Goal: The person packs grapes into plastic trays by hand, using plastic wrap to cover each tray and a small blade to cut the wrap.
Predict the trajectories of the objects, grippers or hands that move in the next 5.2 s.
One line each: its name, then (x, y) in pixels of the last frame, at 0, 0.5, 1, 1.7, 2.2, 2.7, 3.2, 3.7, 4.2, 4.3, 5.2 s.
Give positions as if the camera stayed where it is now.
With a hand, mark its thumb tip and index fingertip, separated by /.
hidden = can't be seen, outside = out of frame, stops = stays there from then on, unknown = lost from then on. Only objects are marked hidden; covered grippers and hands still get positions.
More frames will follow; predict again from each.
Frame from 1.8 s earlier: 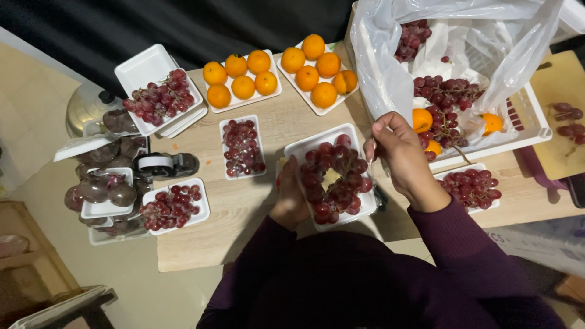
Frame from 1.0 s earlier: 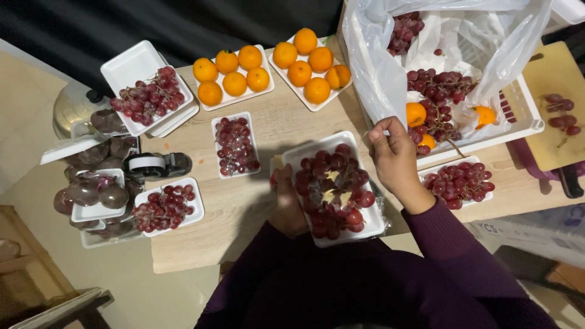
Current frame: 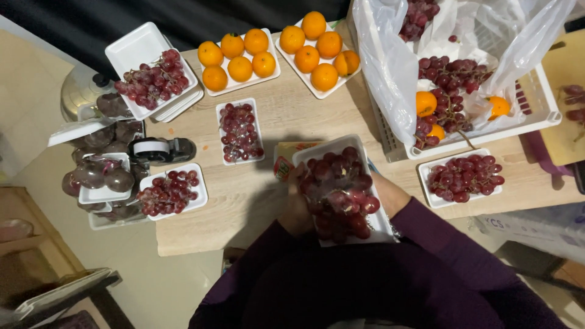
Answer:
plastic-wrapped tray of red grapes: (342, 192) (314, 167) (310, 157) (304, 156) (304, 156) (304, 157) (300, 156) (300, 158) (301, 157) (303, 155) (325, 135)
left hand: (302, 163)/(326, 162) (262, 140)/(306, 132) (261, 133)/(285, 135) (258, 137)/(285, 127) (253, 137)/(284, 122) (254, 142)/(283, 125) (251, 139)/(282, 125) (252, 138)/(283, 124) (251, 139)/(286, 124) (252, 141)/(283, 126) (282, 129)/(298, 134)
right hand: (342, 156)/(337, 148) (366, 151)/(358, 148) (361, 151)/(357, 153) (364, 153)/(364, 153) (360, 165)/(359, 159) (367, 154)/(366, 155) (374, 146)/(375, 136) (351, 165)/(355, 166) (355, 155)/(354, 162) (344, 170)/(337, 174) (387, 132)/(360, 123)

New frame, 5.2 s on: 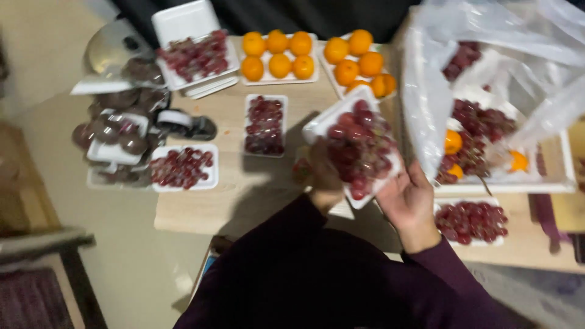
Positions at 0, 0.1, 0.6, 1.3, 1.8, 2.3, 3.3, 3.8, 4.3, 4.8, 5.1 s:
plastic-wrapped tray of red grapes: (356, 146) (358, 147) (353, 147) (408, 144) (405, 144) (401, 140) (253, 199) (180, 229) (183, 224) (205, 215) (193, 215)
left hand: (316, 130)/(330, 139) (312, 122)/(332, 128) (311, 112)/(344, 113) (365, 146)/(378, 135) (351, 150)/(374, 141) (345, 144)/(371, 137) (227, 196)/(243, 194) (161, 234)/(172, 219) (161, 234)/(172, 226) (185, 236)/(195, 234) (140, 209)/(135, 207)
right hand: (415, 157)/(391, 143) (405, 163)/(389, 155) (443, 156)/(395, 146) (453, 140)/(426, 135) (460, 143)/(428, 137) (450, 134)/(410, 138) (326, 168)/(326, 156) (252, 172)/(249, 162) (225, 150)/(220, 141) (230, 158)/(224, 151) (229, 160)/(219, 153)

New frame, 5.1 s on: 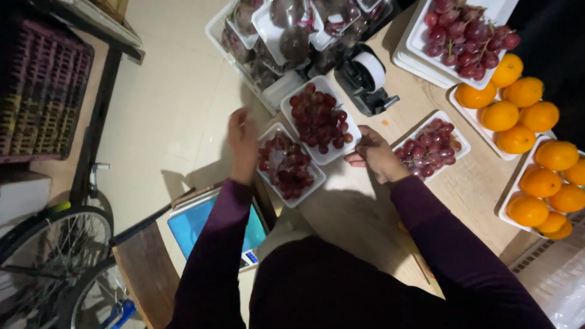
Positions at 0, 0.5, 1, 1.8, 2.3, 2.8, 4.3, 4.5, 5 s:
white foam tray: (321, 120) (323, 124) (336, 184) (335, 189) (370, 234) (351, 209) (355, 205) (356, 206) (353, 212)
large bunch of red grapes: (314, 116) (317, 120) (332, 178) (337, 181) (376, 234) (352, 206) stops
white foam tray: hidden hidden hidden outside outside hidden (373, 294) stops
yellow roll of plastic wrap: (419, 256) (419, 256) (419, 256) (419, 256) (419, 256) (419, 256) (461, 253) (460, 257) (448, 260)
left hand: (247, 117)/(243, 109) (291, 92)/(291, 108) (317, 147)/(312, 147) (360, 180)/(352, 193) (373, 275)/(357, 245) (312, 258)/(306, 248) (335, 243)/(330, 249) (334, 244)/(329, 248) (332, 256)/(329, 252)
right hand: (358, 149)/(353, 132) (355, 143)/(353, 130) (369, 216)/(372, 200) (439, 310)/(446, 285) outside outside (440, 252)/(493, 220) (425, 225)/(440, 212) (369, 213)/(363, 198)

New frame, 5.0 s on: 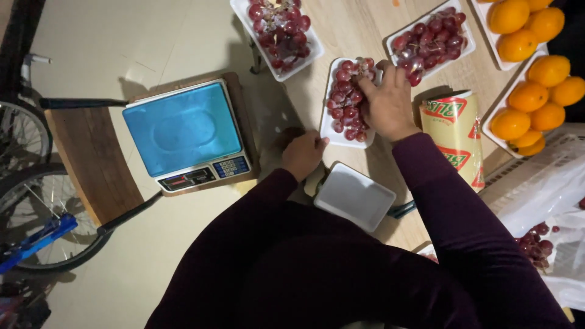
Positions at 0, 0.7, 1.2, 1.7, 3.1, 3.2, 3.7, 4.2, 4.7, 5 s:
white foam tray: (352, 102) (352, 102) (352, 102) (352, 102) (353, 100) (354, 100) (350, 100) (352, 99) (351, 94) (356, 28)
large bunch of red grapes: (349, 94) (354, 93) (381, 176) (378, 177) (370, 183) stops
small bunch of red grapes: (363, 116) (363, 116) (363, 116) (363, 116) (363, 116) (365, 111) (356, 103) (365, 145) (367, 166) (368, 169)
white foam tray: (355, 196) (369, 172) (370, 174) (370, 174) (366, 180) stops
left hand: (324, 141)/(319, 143) (338, 169)/(325, 175) (337, 175)/(327, 174) (340, 173)/(331, 170) (346, 148)/(346, 133) (343, 135)/(344, 119) (329, 142)/(326, 122) (324, 138)/(325, 120) (329, 127)/(322, 113) (333, 76)/(324, 65)
right hand: (368, 107)/(366, 86) (369, 108)/(367, 79) (401, 175)/(394, 169) (393, 167)/(394, 169) (385, 122)/(392, 111) (368, 115)/(385, 94) (344, 125)/(350, 111) (368, 162)/(364, 156) (372, 164)/(363, 155) (381, 169)/(374, 159)

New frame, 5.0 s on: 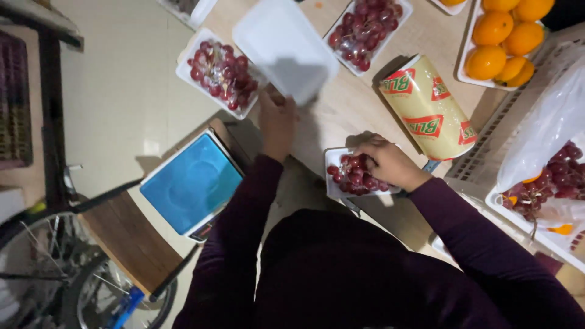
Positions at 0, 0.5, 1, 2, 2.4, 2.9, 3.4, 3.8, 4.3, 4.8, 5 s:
white foam tray: (285, 49) (259, 12) stops
large bunch of red grapes: (360, 178) (360, 178) (360, 178) (360, 178) (360, 178) (364, 165) (363, 162) (363, 162) (368, 163) (423, 166) (450, 177)
white foam tray: (360, 173) (360, 173) (358, 176) (363, 158) (361, 161) (358, 163) (359, 159) (357, 160) (363, 159) (415, 162) (438, 172)
single red grape: hidden (381, 141) (372, 133) (356, 119) (366, 134) hidden hidden hidden hidden hidden hidden
left hand: (284, 97)/(273, 91) (263, 42)/(222, 18) (330, 159)/(323, 154) (351, 126)/(352, 115) (353, 138)/(364, 133) (354, 142)/(362, 138) (340, 128)/(345, 116) (312, 161)/(307, 158) (327, 135)/(326, 137) (395, 115)/(392, 116) (424, 95)/(417, 87)
right hand: (365, 161)/(355, 154) (423, 168)/(411, 153) (378, 146)/(375, 136) (383, 141)/(381, 133) (404, 176)/(399, 167) (375, 189)/(389, 170) (398, 177)/(405, 166) (375, 140)/(369, 132) (381, 141)/(373, 140) (452, 129)/(429, 141) (488, 143)/(464, 154)

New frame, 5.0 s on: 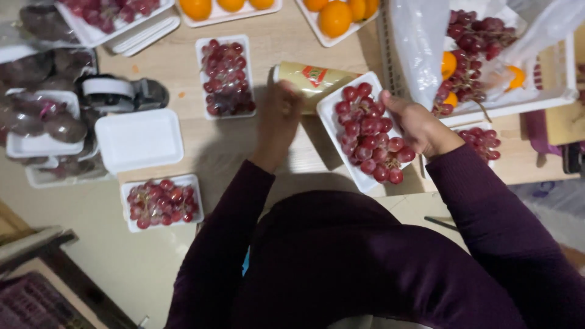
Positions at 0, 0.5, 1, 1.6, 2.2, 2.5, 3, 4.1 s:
large bunch of red grapes: (372, 137) (449, 120) (409, 118) (383, 130) (381, 136) (372, 149) (370, 154) (417, 120)
white foam tray: (367, 132) (442, 112) (405, 110) (378, 124) (374, 130) (365, 139) (363, 139) (414, 111)
yellow roll of plastic wrap: (320, 87) (324, 109) (308, 175) (310, 179) (310, 179) (310, 179) (310, 179) (312, 174)
left hand: (300, 94)/(290, 92) (282, 93)/(281, 96) (264, 166)/(263, 177) (354, 146)/(358, 137) (343, 121)/(340, 108) (362, 100)/(364, 86) (364, 95)/(370, 93) (315, 164)/(313, 168)
right hand: (378, 86)/(371, 106) (488, 64)/(465, 87) (448, 63)/(422, 84) (414, 82)/(394, 103) (409, 89)/(394, 110) (395, 89)/(384, 115) (392, 100)/(374, 111) (457, 84)/(436, 92)

